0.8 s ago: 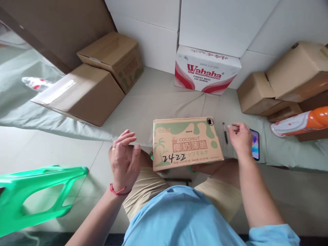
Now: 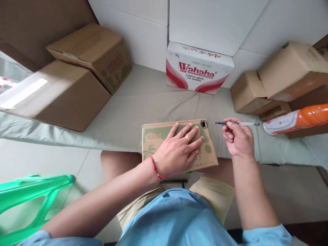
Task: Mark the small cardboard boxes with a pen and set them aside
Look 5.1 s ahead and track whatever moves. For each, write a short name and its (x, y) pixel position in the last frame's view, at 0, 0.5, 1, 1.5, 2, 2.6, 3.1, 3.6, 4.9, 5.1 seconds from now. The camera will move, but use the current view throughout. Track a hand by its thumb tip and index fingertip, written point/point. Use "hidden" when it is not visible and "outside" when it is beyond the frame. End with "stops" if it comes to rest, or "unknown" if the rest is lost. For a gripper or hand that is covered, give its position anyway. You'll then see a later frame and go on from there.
pen with black grip: (236, 124) (225, 121) (221, 120) (223, 119) (223, 120) (226, 121) (227, 123) (222, 121) (222, 139) (222, 139)
left hand: (197, 151)/(202, 140) (198, 152)/(203, 141) (198, 151)/(204, 140) (198, 150)/(204, 140) (198, 150)/(203, 140) (198, 150)/(204, 140) (198, 150)/(204, 140) (198, 150)/(203, 140) (186, 174)/(193, 162) (178, 173)/(183, 164)
right hand: (226, 123)/(227, 122) (212, 121)/(210, 123) (210, 120)/(209, 123) (210, 118)/(209, 120) (213, 119)/(212, 120) (215, 120)/(214, 122) (215, 122)/(215, 126) (209, 118)/(208, 121) (229, 139)/(228, 131) (235, 142)/(251, 137)

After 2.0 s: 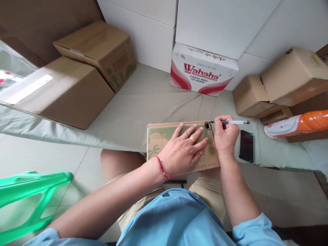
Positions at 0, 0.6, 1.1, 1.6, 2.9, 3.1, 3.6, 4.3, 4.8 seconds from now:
pen with black grip: (230, 122) (232, 124) (233, 126) (227, 124) (224, 141) (224, 141) (224, 141) hidden hidden
black smartphone: (247, 146) (247, 146) (247, 146) (247, 146) (247, 146) (248, 144) (247, 145) (230, 147) (216, 145)
left hand: (202, 152)/(207, 142) (202, 152)/(208, 142) (202, 152)/(208, 142) (203, 151)/(207, 141) (190, 175)/(197, 163) (183, 174)/(187, 165) (186, 169)/(191, 155) stops
right hand: (217, 121)/(216, 123) (219, 123)/(219, 124) (220, 125)/(220, 129) (214, 120)/(213, 123) (230, 142)/(230, 133) (236, 145)/(252, 141) (238, 147)/(252, 150) (217, 154)/(233, 144) (204, 152)/(224, 140)

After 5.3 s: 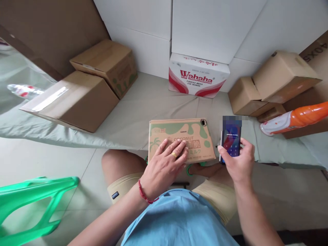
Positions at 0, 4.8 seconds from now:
coconut-print cardboard box marked 2422: (181, 141) (105, 58)
black smartphone: (231, 139) (242, 146)
left hand: (185, 161)/(189, 150) (166, 149)/(171, 138)

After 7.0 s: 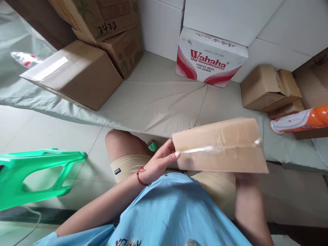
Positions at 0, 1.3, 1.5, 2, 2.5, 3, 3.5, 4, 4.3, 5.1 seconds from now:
pen with black grip: hidden hidden (231, 126) (229, 125) (258, 97) (190, 100) (189, 104) (190, 103) (190, 103) (195, 102)
plain taped cardboard box with torn corner: (220, 147) (205, 137) (198, 139) (198, 129) (199, 130) (198, 130) stops
left hand: (179, 150)/(185, 144) (167, 145)/(171, 129) (175, 143)/(173, 123) (188, 146)/(189, 138) (195, 149)/(197, 129) (194, 147)/(195, 128) (176, 143)/(181, 126) stops

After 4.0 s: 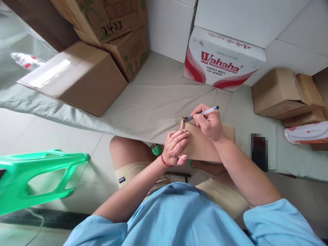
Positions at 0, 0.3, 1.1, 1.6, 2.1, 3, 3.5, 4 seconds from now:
pen with black grip: (202, 113) (203, 114) (208, 113) (204, 113) (283, 130) (243, 141) stops
left hand: (187, 159)/(191, 140) (187, 159)/(191, 140) (186, 159)/(191, 140) (187, 160)/(191, 140) (187, 158)/(190, 140) (177, 161)/(165, 127) (185, 163)/(182, 121) (186, 161)/(183, 121)
right hand: (194, 115)/(193, 120) (196, 114)/(196, 120) (201, 112)/(200, 118) (197, 112)/(195, 117) (276, 122)/(271, 117) (248, 153)/(268, 155) (250, 153)/(265, 157) unknown

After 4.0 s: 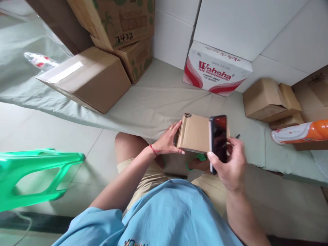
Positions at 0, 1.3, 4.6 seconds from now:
plain taped cardboard box with torn corner: (202, 134) (205, 136) (67, 47)
left hand: (184, 156)/(183, 120) (184, 156)/(183, 120) (132, 153)/(121, 146)

